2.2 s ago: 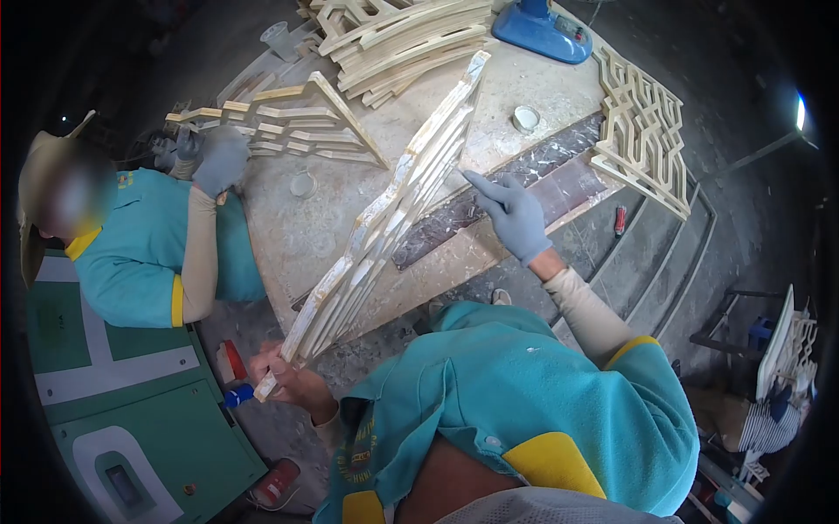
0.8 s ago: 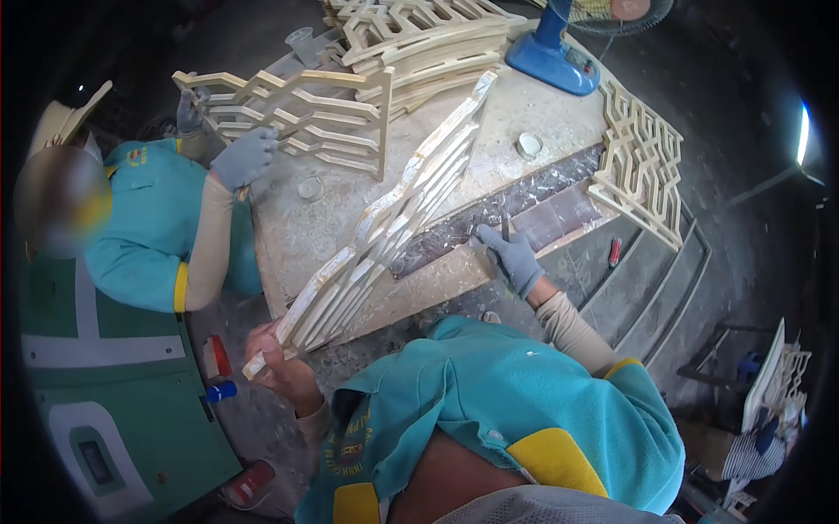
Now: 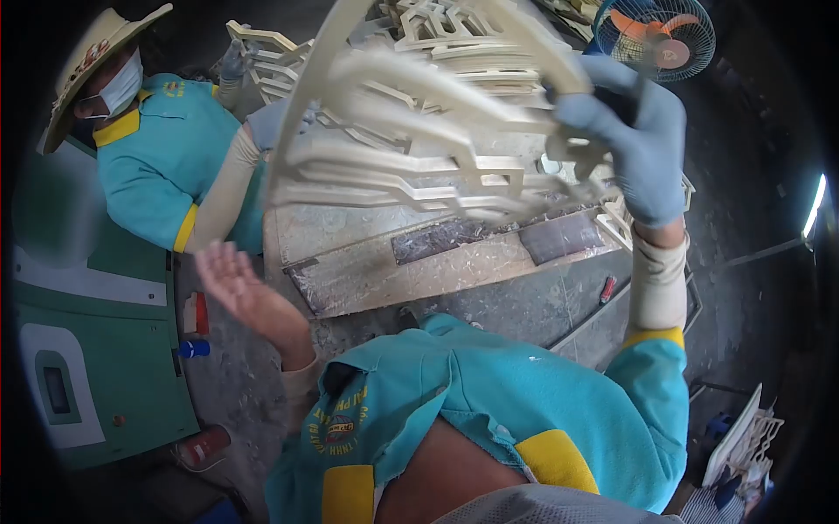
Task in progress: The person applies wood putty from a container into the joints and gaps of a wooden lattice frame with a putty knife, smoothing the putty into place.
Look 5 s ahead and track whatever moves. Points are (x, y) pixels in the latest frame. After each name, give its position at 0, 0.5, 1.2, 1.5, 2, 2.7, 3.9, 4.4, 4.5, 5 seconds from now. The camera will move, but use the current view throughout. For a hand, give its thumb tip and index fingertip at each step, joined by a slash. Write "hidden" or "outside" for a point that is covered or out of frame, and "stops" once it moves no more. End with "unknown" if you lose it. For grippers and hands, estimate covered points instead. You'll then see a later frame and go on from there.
wooden lattice frame: (426, 124) (413, 201) (453, 175) (460, 175) (458, 174) (445, 176) (462, 172) stops
putty knife: (645, 79) (428, 146) (584, 204) (566, 172) (562, 173) (490, 218) (450, 223) (454, 203) (438, 214) (422, 227)
left hand: (230, 276)/(201, 251) (330, 243)/(334, 226) (328, 226)/(333, 220) (330, 229)/(331, 220) (325, 228)/(325, 218) (349, 209)/(338, 195) (393, 233)/(384, 213) (386, 229)/(377, 209) (383, 229)/(377, 207) (379, 228)/(373, 205)
right hand: (560, 103)/(560, 79) (424, 176)/(405, 135) (580, 207)/(579, 194) (574, 174)/(574, 175) (565, 176)/(567, 175) (500, 236)/(489, 209) (483, 251)/(449, 216) (484, 235)/(454, 193) (468, 246)/(434, 206) (452, 254)/(416, 219)

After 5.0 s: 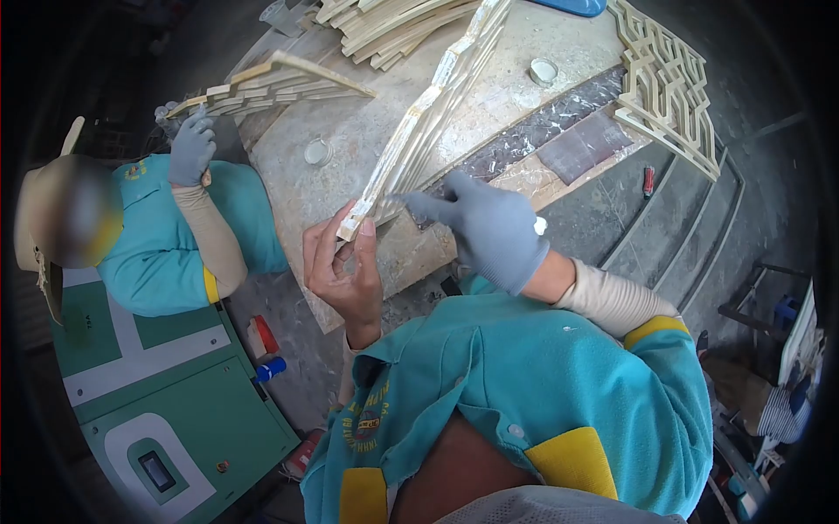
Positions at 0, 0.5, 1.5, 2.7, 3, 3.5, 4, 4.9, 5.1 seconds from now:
wooden lattice frame: (427, 121) (428, 121) (429, 120) (430, 111) (436, 110) (438, 109) (430, 107) stops
putty knife: (414, 199) (433, 160) (426, 209) (450, 175) (447, 156) (425, 193) (439, 160) (448, 123) (441, 150)
left hand: (366, 221)/(349, 201) (369, 223)/(351, 203) (376, 220)/(355, 199) (371, 219)/(349, 199) (372, 225)/(352, 204) (373, 224)/(353, 204) (358, 219)/(337, 202) (359, 222)/(340, 205) (349, 220)/(330, 201)
right hand: (460, 216)/(403, 195) (474, 189)/(433, 155) (474, 229)/(419, 200) (487, 208)/(434, 172) (479, 189)/(438, 151) (472, 209)/(416, 177) (480, 196)/(433, 161) (476, 156)/(428, 111) (481, 166)/(444, 135)

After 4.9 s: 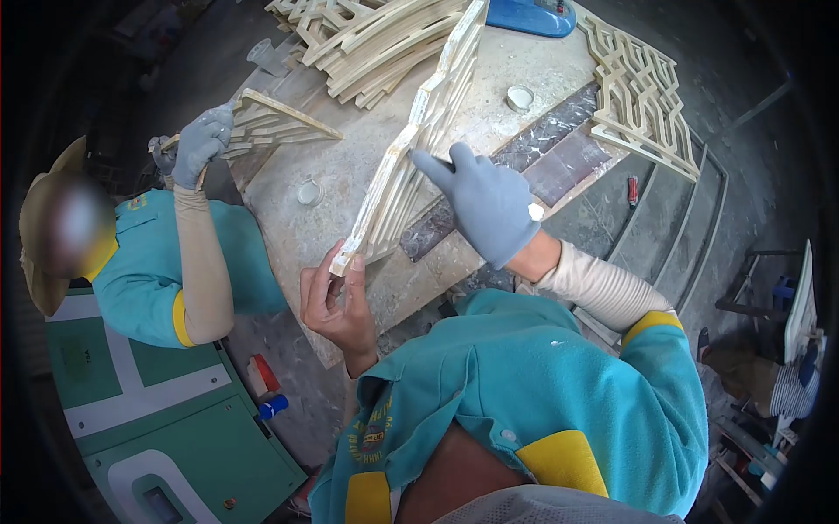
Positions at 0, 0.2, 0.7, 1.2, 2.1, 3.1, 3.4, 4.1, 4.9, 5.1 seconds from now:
wooden lattice frame: (414, 144) (413, 141) (416, 123) (421, 127) (399, 144) (414, 139) stops
putty knife: (433, 160) (428, 186) (534, 95) (532, 102) (444, 173) (441, 164) (434, 175) (450, 175) (449, 172) (446, 169)
left hand: (356, 258)/(338, 243) (347, 256)/(328, 239) (341, 253)/(325, 238) (347, 258)/(329, 243) (327, 247)/(311, 233) (353, 258)/(333, 243) (355, 258)/(335, 243) (361, 261)/(341, 246) (361, 263)/(340, 248) (353, 256)/(333, 241)
right hand: (460, 189)/(413, 151) (466, 198)/(429, 172) (540, 91)/(543, 87) (536, 98)/(539, 95) (492, 168)/(436, 167) (471, 177)/(428, 162) (468, 187)/(430, 172) (463, 185)/(436, 167) (467, 185)/(436, 172) (470, 178)/(441, 162)

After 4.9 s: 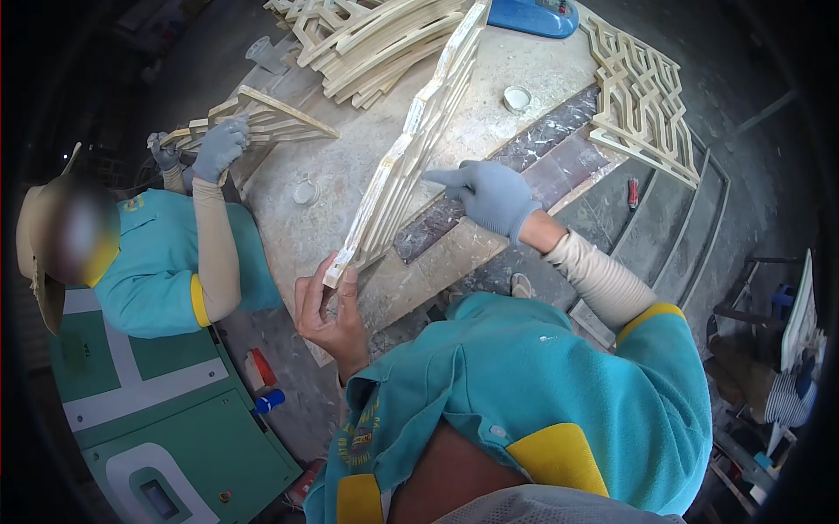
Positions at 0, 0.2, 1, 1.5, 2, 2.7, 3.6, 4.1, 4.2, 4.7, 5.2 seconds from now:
wooden lattice frame: (409, 149) (405, 146) (400, 137) (409, 141) (411, 137) (409, 128) (389, 137) (393, 145) (394, 145) (399, 143) (402, 143)
putty knife: (440, 177) (438, 173) (444, 132) (447, 138) (448, 148) (537, 95) (482, 123) (412, 189) (409, 186) (408, 217) (427, 170)
left hand: (350, 269)/(329, 254) (342, 262)/(322, 247) (341, 251)/(323, 233) (354, 253)/(335, 235) (351, 252)/(333, 235) (350, 248)/(328, 229) (328, 239)/(306, 219) (338, 244)/(317, 225) (338, 245)/(317, 225) (338, 243)/(317, 226) (346, 246)/(325, 227)
right hand: (459, 190)/(428, 176) (463, 182)/(433, 166) (479, 162)/(439, 129) (480, 153)/(444, 128) (483, 159)/(433, 135) (545, 95)/(550, 90) (504, 133)/(484, 124) (460, 179)/(405, 187) (457, 176)/(401, 186) (455, 215)/(393, 207) (461, 193)/(407, 170)

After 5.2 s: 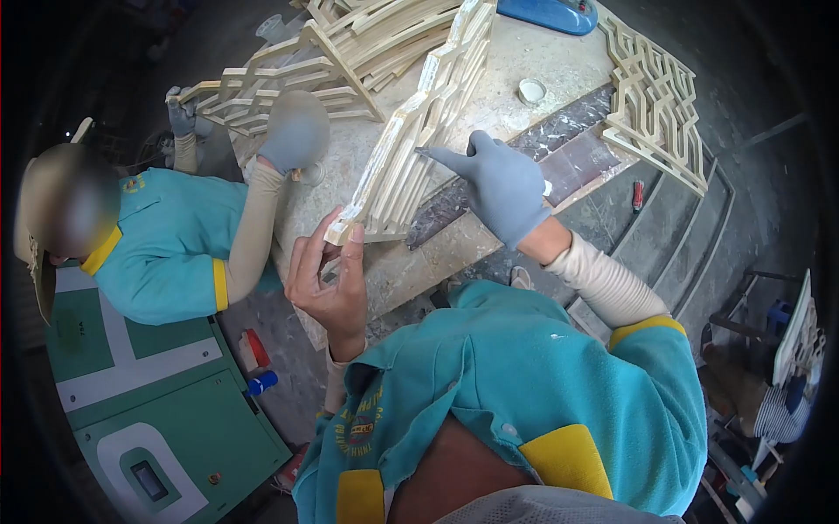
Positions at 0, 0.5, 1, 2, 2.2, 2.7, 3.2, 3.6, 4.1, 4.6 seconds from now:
wooden lattice frame: (419, 126) (421, 129) (423, 128) (426, 130) (424, 132) (422, 132) (423, 135) (418, 137) (410, 133) (392, 136)
putty knife: (442, 156) (422, 196) (431, 203) (439, 183) (443, 170) (417, 218) (424, 205) (432, 233) (425, 226) (438, 193)
left hand: (355, 229)/(334, 208) (357, 229)/(337, 207) (360, 229)/(342, 210) (359, 230)/(339, 210) (359, 230)/(338, 211) (355, 230)/(335, 211) (357, 231)/(338, 209) (351, 225)/(334, 206) (352, 224)/(332, 204) (320, 228)/(309, 219)
right hand: (474, 182)/(421, 154) (466, 203)/(411, 181) (462, 218)/(411, 203) (464, 197)/(423, 179) (470, 192)/(426, 171) (460, 226)/(405, 210) (456, 218)/(410, 193) (469, 238)/(419, 218) (463, 233)/(416, 219) (472, 209)/(436, 186)

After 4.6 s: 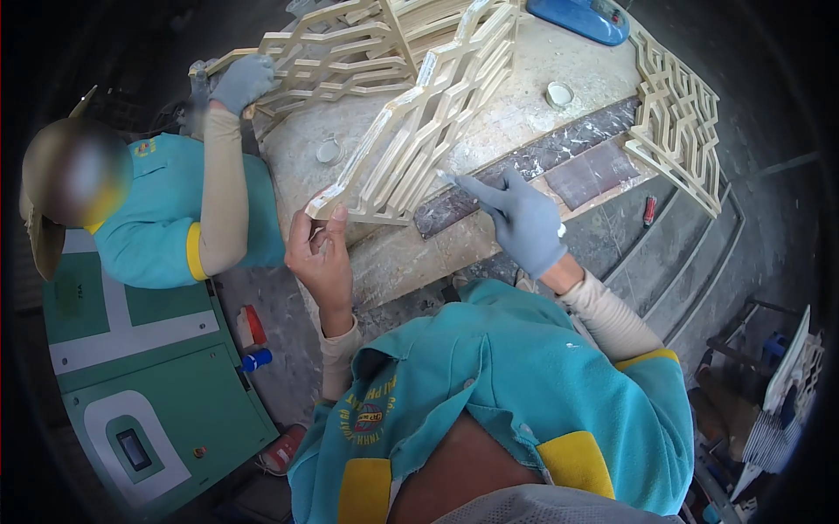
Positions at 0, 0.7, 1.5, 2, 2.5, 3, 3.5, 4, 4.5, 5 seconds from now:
wooden lattice frame: (422, 121) (430, 119) (440, 114) (450, 107) (438, 106) (420, 116) stops
putty knife: (463, 183) (445, 156) (509, 159) (568, 96) (570, 97) (452, 161) (447, 164) (441, 172) (425, 211) (422, 209)
left hand: (339, 206)/(328, 195) (346, 212)/(336, 201) (352, 216)/(342, 203) (356, 215)/(344, 205) (349, 210)/(336, 197) (335, 197)/(325, 197) (347, 204)/(338, 204) stops
right hand: (495, 203)/(461, 176) (480, 184)/(442, 147) (525, 172)/(496, 155) (575, 92)/(578, 90) (571, 101)/(572, 106) (493, 166)/(441, 157) (480, 173)/(434, 155) (463, 195)/(433, 164) (452, 217)/(418, 195) (445, 222)/(407, 205)

